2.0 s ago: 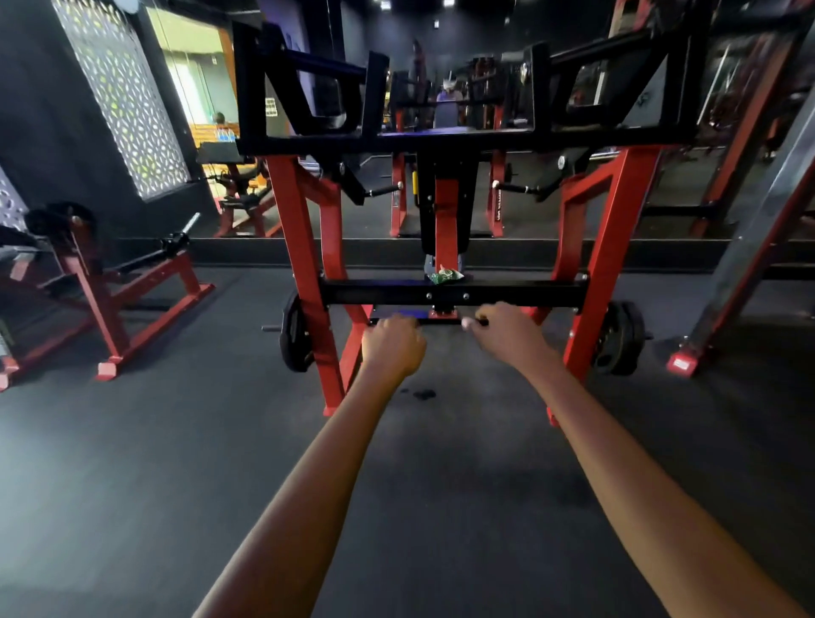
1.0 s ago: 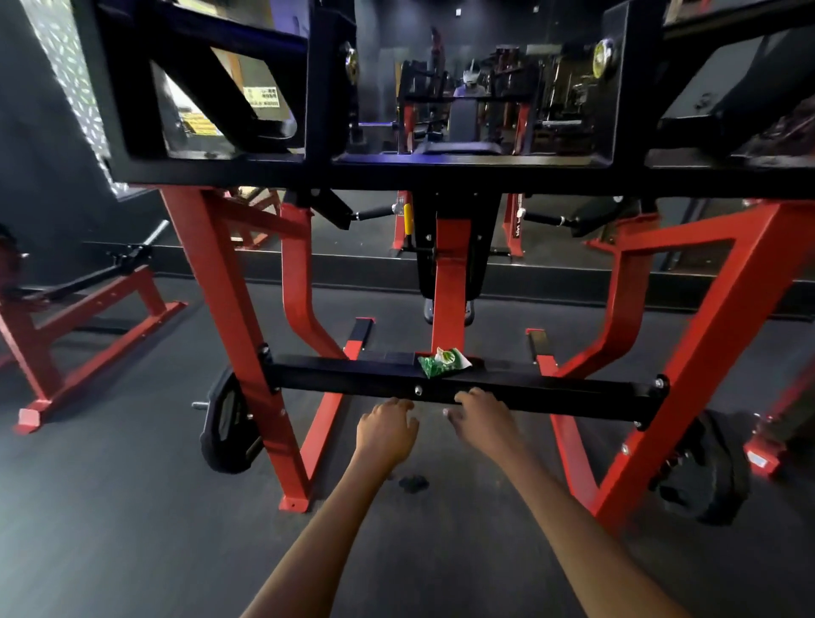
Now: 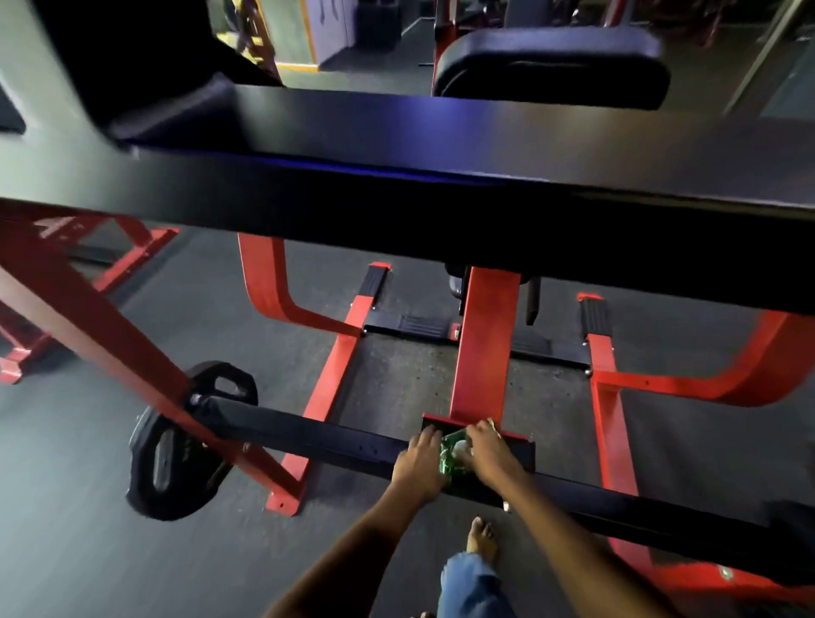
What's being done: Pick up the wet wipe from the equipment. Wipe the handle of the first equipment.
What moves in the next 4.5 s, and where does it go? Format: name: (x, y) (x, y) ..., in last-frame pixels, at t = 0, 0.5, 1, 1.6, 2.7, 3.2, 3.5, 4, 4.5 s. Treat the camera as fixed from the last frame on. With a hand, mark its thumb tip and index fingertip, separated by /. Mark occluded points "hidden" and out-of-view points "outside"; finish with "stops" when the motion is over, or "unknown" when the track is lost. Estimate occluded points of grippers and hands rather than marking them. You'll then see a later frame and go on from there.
white wet wipe: (461, 449) (460, 447) (457, 434) (483, 416) outside outside outside outside outside
left hand: (445, 470)/(438, 425) (456, 468)/(447, 424) (458, 465)/(447, 429) (429, 445)/(418, 406) outside outside outside outside outside
right hand: (458, 447)/(466, 443) (464, 438)/(463, 439) (469, 435)/(466, 436) (483, 411)/(478, 404) outside outside outside outside outside

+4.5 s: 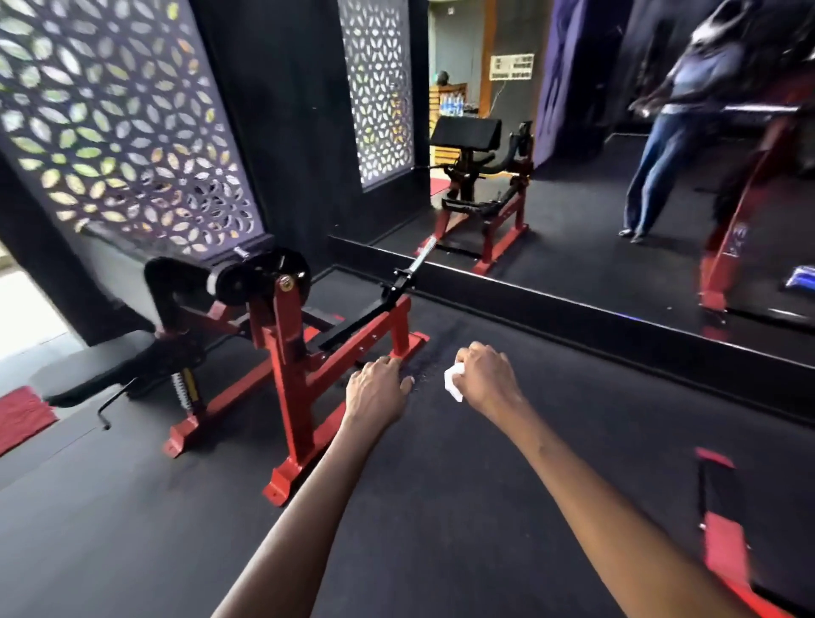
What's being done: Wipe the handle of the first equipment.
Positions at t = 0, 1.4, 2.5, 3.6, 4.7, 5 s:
white wet wipe: (455, 381) (444, 182) (395, 173) (343, 193) (310, 206) (290, 199)
left hand: (410, 375)/(399, 364) (427, 184)/(424, 186) (388, 177)/(381, 180) (345, 194)/(341, 200) (315, 208)/(306, 213) (294, 198)/(292, 200)
right hand: (463, 365)/(463, 360) (445, 174)/(446, 183) (393, 168)/(393, 171) (340, 190)/(337, 193) (307, 204)/(307, 206) (292, 199)/(290, 201)

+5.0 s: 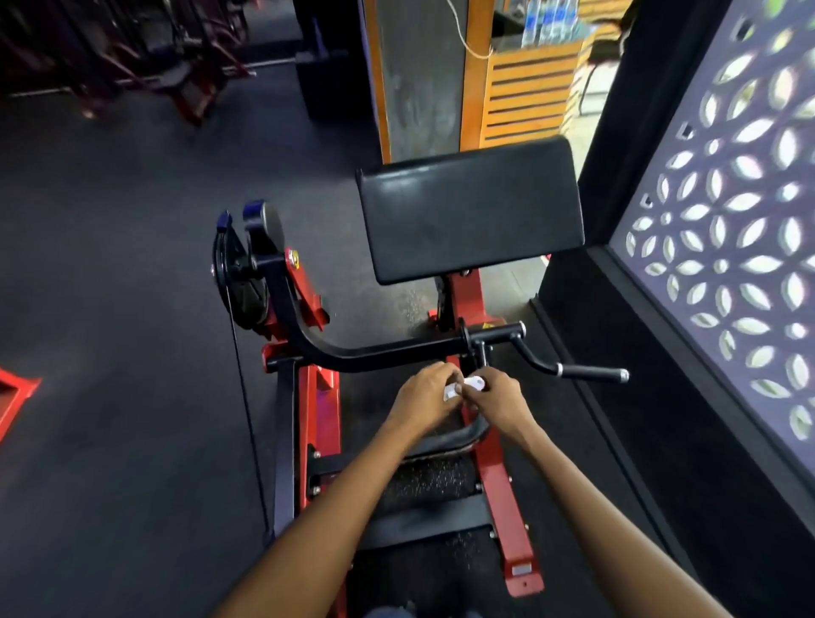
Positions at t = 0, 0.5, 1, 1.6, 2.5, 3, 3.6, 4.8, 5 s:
white wet wipe: (465, 387) (461, 334) (460, 318) (455, 293) (451, 278) (447, 293) (468, 340) (428, 383) (455, 390)
left hand: (461, 395)/(458, 388) (436, 313)/(438, 324) (451, 300)/(437, 284) (452, 292)/(450, 271) (444, 291)/(444, 278) (444, 300)/(439, 280) (412, 353)/(408, 349) (424, 348)/(430, 337) (424, 347)/(431, 337)
right hand: (458, 388)/(466, 389) (466, 321)/(460, 327) (463, 299)/(455, 303) (464, 290)/(467, 280) (457, 289)/(461, 274) (450, 280)/(457, 273) (468, 342)/(465, 336) (432, 390)/(426, 388) (464, 413)/(453, 388)

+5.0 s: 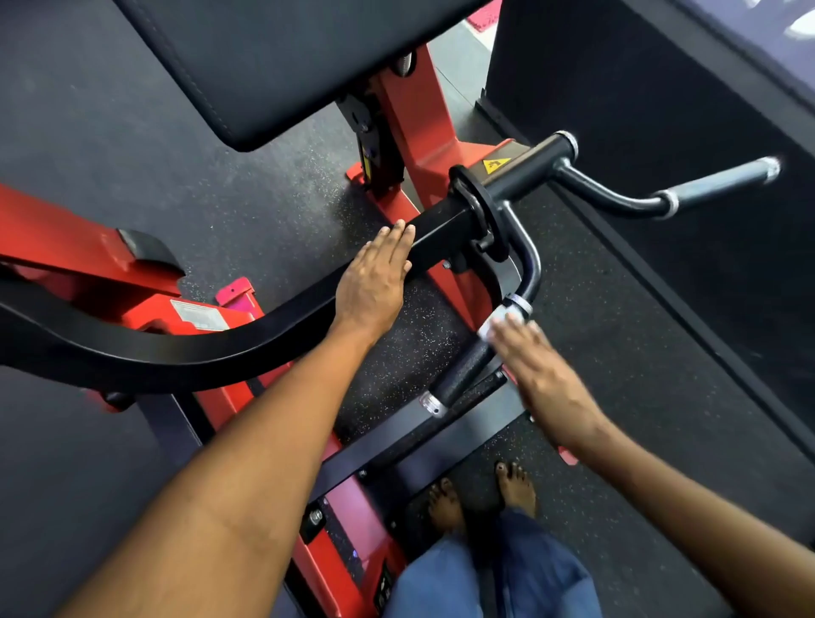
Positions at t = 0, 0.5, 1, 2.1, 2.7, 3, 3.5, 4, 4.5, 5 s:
white wet wipe: (498, 322) (511, 301) (502, 310) (555, 295) (522, 296) (580, 295) (420, 392) (419, 407) (529, 323) (511, 293)
right hand: (532, 362)/(494, 322) (488, 344)/(475, 340) (525, 341)/(492, 312) (561, 319)/(542, 283) (541, 316)/(519, 291) (596, 314)/(590, 278) (464, 400)/(424, 377) (457, 427)/(411, 409) (518, 347)/(503, 311) (541, 326)/(521, 287)

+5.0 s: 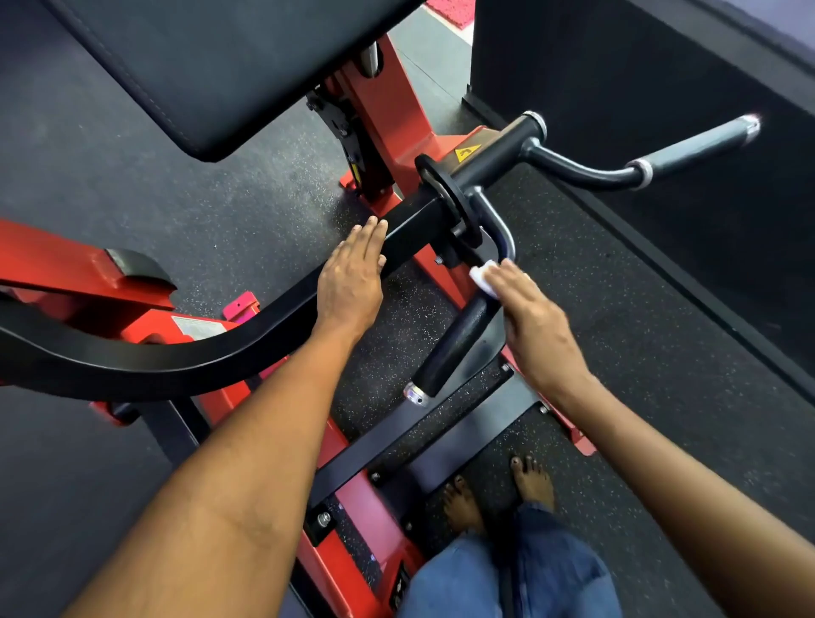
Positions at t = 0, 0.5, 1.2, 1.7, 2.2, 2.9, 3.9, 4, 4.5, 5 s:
white wet wipe: (485, 276) (497, 307) (427, 359) (615, 278) (760, 110) (692, 136) (755, 148) (749, 115) (732, 114) (659, 231)
left hand: (374, 256)/(374, 224) (373, 256)/(373, 224) (372, 255)/(373, 222) (420, 213)/(396, 189) (557, 129)/(521, 106) (542, 146)/(516, 109) stops
right hand: (518, 307)/(494, 269) (520, 337)/(500, 309) (462, 379)/(422, 355) (648, 305)/(627, 263) (772, 136)/(762, 98) (698, 147)/(673, 146) (772, 162)/(757, 131) (769, 156)/(762, 113) (746, 127)/(720, 126) (681, 258)/(670, 221)

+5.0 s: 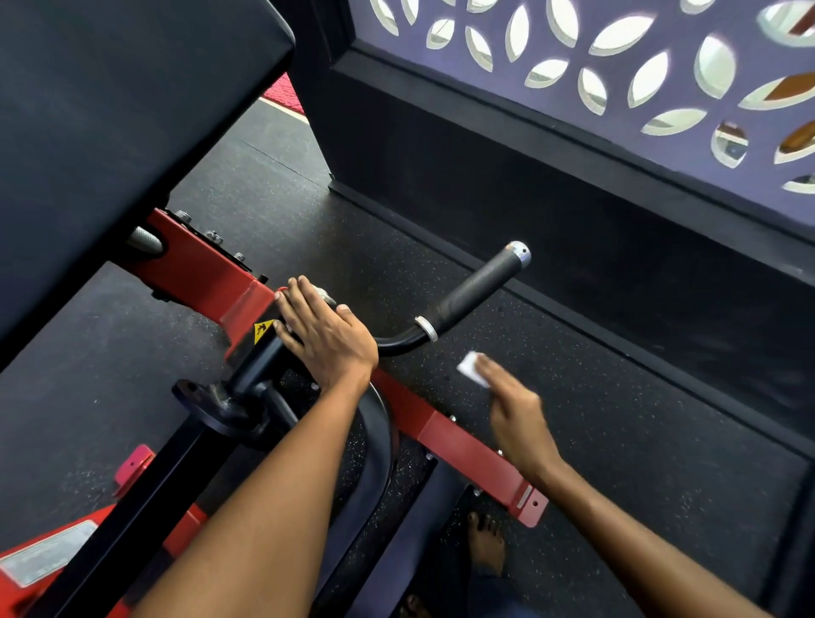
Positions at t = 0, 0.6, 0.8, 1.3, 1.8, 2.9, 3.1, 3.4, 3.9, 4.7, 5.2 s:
white wet wipe: (472, 368) (452, 349) (541, 251) (447, 338) (406, 337) (426, 328) (470, 268) (434, 315) (469, 324) (477, 336) (416, 342)
right hand: (499, 394)/(480, 355) (470, 363)/(450, 335) (552, 282)/(540, 246) (486, 343)/(464, 308) (443, 350)/(409, 324) (457, 337)/(429, 312) (507, 283)/(484, 253) (463, 320)/(437, 297) (465, 338)/(450, 309) (503, 342)/(490, 314) (448, 358)/(417, 323)

